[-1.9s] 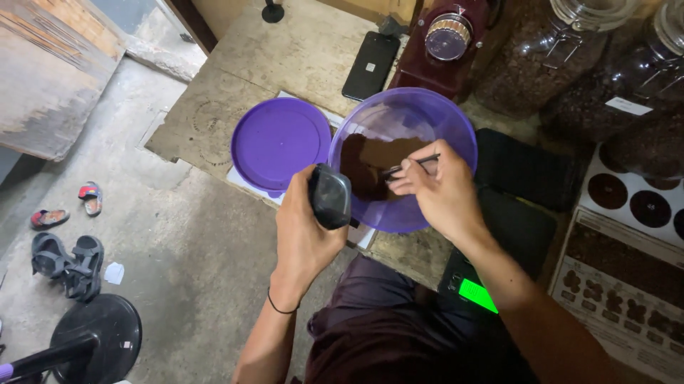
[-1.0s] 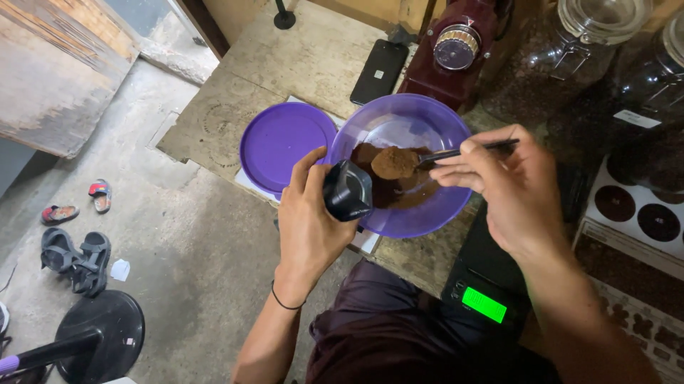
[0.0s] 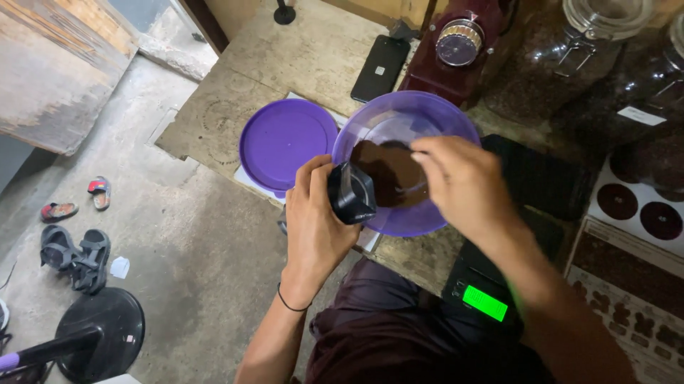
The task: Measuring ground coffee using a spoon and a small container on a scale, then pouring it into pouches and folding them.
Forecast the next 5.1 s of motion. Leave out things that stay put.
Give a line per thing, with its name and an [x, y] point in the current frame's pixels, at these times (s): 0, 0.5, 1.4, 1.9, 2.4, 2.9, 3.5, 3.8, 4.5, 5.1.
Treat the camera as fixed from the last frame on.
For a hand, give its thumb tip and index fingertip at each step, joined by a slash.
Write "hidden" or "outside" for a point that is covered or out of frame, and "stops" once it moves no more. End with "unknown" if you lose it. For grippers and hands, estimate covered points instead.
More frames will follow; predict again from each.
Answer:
black stand-up pouch: [352, 193] [355, 201] [361, 204] [358, 197] [361, 198] [355, 198] [358, 204] stops
black spoon: [408, 148] [426, 154] [414, 161] [454, 158] [429, 184] [414, 175] [422, 153] [434, 155] [426, 183] [436, 162]
left hand: [354, 213]/[336, 170] [363, 215]/[343, 172] [367, 220]/[354, 170] [360, 212]/[343, 179] [363, 216]/[344, 179] [366, 208]/[341, 180] [363, 216]/[347, 185] [371, 217]/[353, 185] stops
right hand: [417, 152]/[405, 150] [445, 159]/[436, 165] [421, 156]/[417, 151] [483, 153]/[481, 150] [447, 173]/[442, 175] [450, 184]/[441, 185] [446, 155]/[427, 155] [458, 164]/[442, 164] [425, 187]/[418, 182] [460, 160]/[457, 155]

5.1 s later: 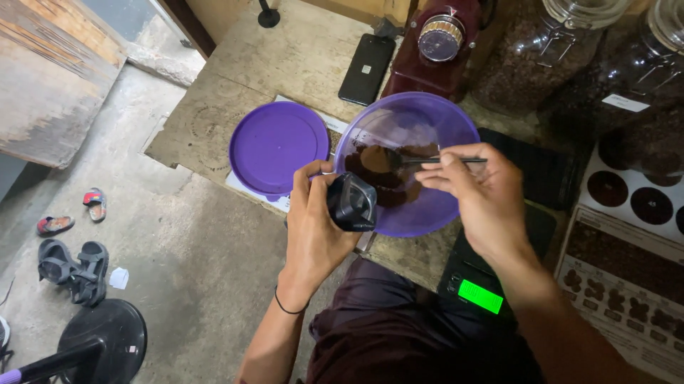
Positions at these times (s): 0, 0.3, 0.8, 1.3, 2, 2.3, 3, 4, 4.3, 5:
black stand-up pouch: [352, 203] [353, 201] [352, 201] [351, 207] [357, 211] [357, 210] [356, 208] [355, 203] [344, 200] [322, 180]
black spoon: [422, 160] [443, 164] [375, 216] [397, 153] [439, 166] [444, 167] [415, 172] [377, 210] [432, 157] [394, 194]
translucent purple bowl: [407, 164] [407, 164] [407, 164] [407, 164] [407, 164] [407, 164] [407, 164] [407, 164] [407, 164] [383, 170]
left hand: [359, 218]/[340, 185] [362, 208]/[339, 187] [358, 212]/[336, 183] [360, 220]/[340, 191] [364, 219]/[347, 192] [366, 218]/[346, 190] [366, 217]/[346, 189] [367, 212]/[339, 185] [358, 209]/[333, 183] [343, 211]/[319, 172]
right hand: [445, 156]/[443, 151] [476, 159]/[473, 156] [401, 228]/[382, 232] [414, 157]/[401, 155] [454, 171]/[446, 172] [455, 173]/[448, 169] [425, 169]/[421, 163] [400, 223]/[390, 223] [461, 166]/[463, 163] [412, 187]/[414, 192]

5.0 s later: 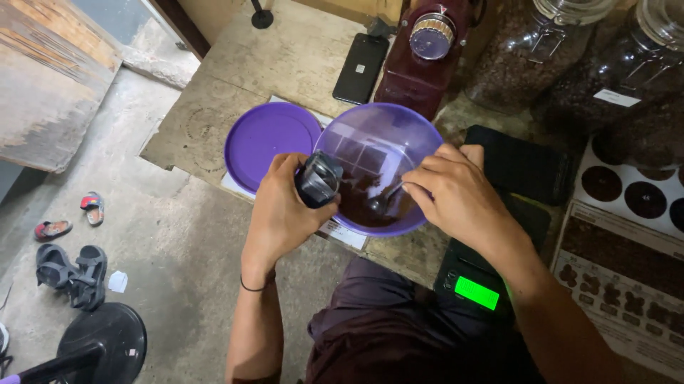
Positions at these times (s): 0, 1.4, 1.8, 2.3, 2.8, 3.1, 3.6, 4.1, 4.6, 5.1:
black stand-up pouch: [318, 179] [503, 171] [543, 190] [549, 215] [535, 224] [542, 219] [542, 219] [550, 219] [473, 244] [304, 217]
left hand: [340, 210]/[315, 172] [573, 195]/[511, 142] [524, 181]/[537, 174] [530, 207]/[534, 215] [513, 215]/[524, 215] [497, 211]/[508, 189] [487, 209]/[494, 184] [598, 271]/[572, 173] [532, 281]/[503, 223] [335, 218]/[322, 201]
right hand: [408, 185]/[410, 190] [531, 219]/[574, 189] [566, 205]/[569, 205] [591, 231]/[592, 229] [561, 241]/[565, 238] [600, 241]/[584, 239] [614, 245]/[581, 251] [581, 254]/[565, 235] [494, 274]/[503, 286] [404, 168]/[396, 170]

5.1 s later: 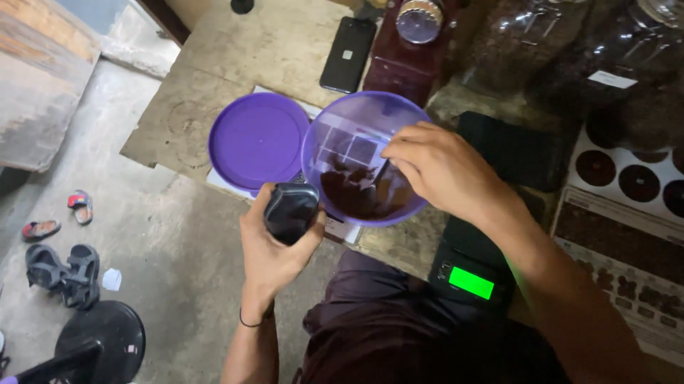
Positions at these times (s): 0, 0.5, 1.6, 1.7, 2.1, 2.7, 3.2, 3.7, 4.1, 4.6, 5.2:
black stand-up pouch: [292, 212] [303, 211] [299, 241] [301, 245] [311, 252] [309, 234] [293, 194] [326, 171] [342, 168] [302, 190] [329, 223]
black spoon: [379, 174] [382, 172] [382, 169] [380, 157] [405, 173] [390, 191] [404, 148] [422, 130] [377, 158] [399, 137] [403, 175]
translucent purple bowl: [369, 158] [372, 155] [364, 173] [369, 176] [390, 180] [386, 167] [371, 154] stops
left hand: [324, 213]/[309, 195] [326, 224]/[301, 187] [328, 233]/[291, 226] [328, 233]/[291, 226] [339, 233]/[300, 232] [338, 227]/[299, 219] [330, 200]/[277, 181] [346, 196]/[308, 160] [361, 194]/[324, 153] [342, 193]/[299, 171] [390, 223]/[328, 195]
right hand: [395, 157]/[387, 159] [380, 158]/[379, 160] [384, 171]/[392, 181] [393, 163]/[395, 174] [426, 187]/[412, 179] [389, 201]/[391, 207] [414, 152]/[405, 148] [439, 130]/[428, 118] [387, 155]/[366, 158] [412, 140]/[410, 133] [414, 194]/[399, 190]

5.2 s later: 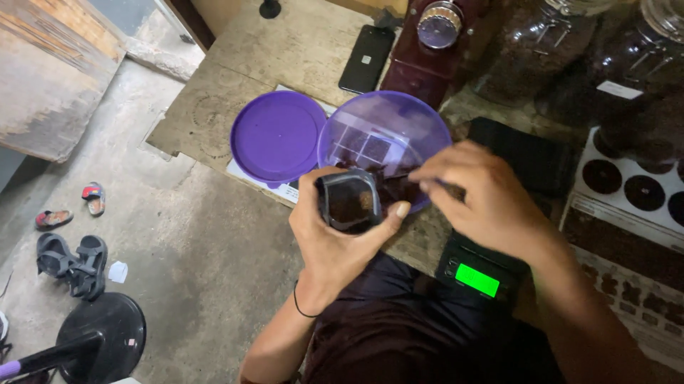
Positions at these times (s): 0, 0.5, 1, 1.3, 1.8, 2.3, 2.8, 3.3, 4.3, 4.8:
black stand-up pouch: [348, 201] [478, 201] [573, 198] [563, 209] [566, 207] [566, 207] [566, 207] [561, 213] [574, 270] [634, 264]
black spoon: [411, 179] [390, 175] stops
left hand: [403, 205]/[347, 178] [533, 225]/[473, 168] [531, 195]/[535, 189] [527, 201]/[534, 201] [500, 192]/[515, 174] [488, 191]/[498, 170] [523, 198]/[531, 166] [590, 218]/[595, 185] [650, 231]/[633, 245] outside
right hand: [425, 185]/[411, 182] [476, 253]/[481, 213] [573, 210]/[577, 212] [576, 223]/[576, 226] [609, 223]/[586, 222] [602, 231]/[575, 248] [613, 233]/[606, 213] [576, 223]/[572, 227] [642, 263]/[622, 259] [675, 272]/[673, 269]

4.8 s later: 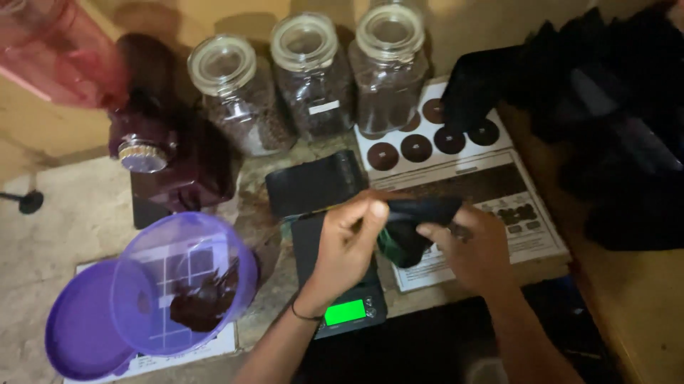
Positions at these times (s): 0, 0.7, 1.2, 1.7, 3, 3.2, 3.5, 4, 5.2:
black stand-up pouch: [415, 226] [474, 123] [473, 117] [472, 123] stops
black stand-up pouch: [314, 186] [314, 186] [314, 186] [314, 186] [311, 177] [310, 176] [312, 174] [292, 163] [311, 162]
left hand: [385, 200]/[406, 206] [478, 115]/[468, 134] [477, 110]/[468, 110] [388, 173]/[382, 185] [318, 175]/[316, 167] [320, 177]/[314, 169] [323, 184]/[314, 173] [307, 172]/[312, 182] [315, 175]/[310, 173]
right hand: [424, 225]/[428, 219] [518, 112]/[515, 113] [503, 114]/[519, 107] [454, 140]/[455, 169] [323, 165]/[323, 155] [326, 163]/[323, 155] [331, 170]/[329, 167] [318, 170]/[311, 153] [343, 180]/[339, 194]

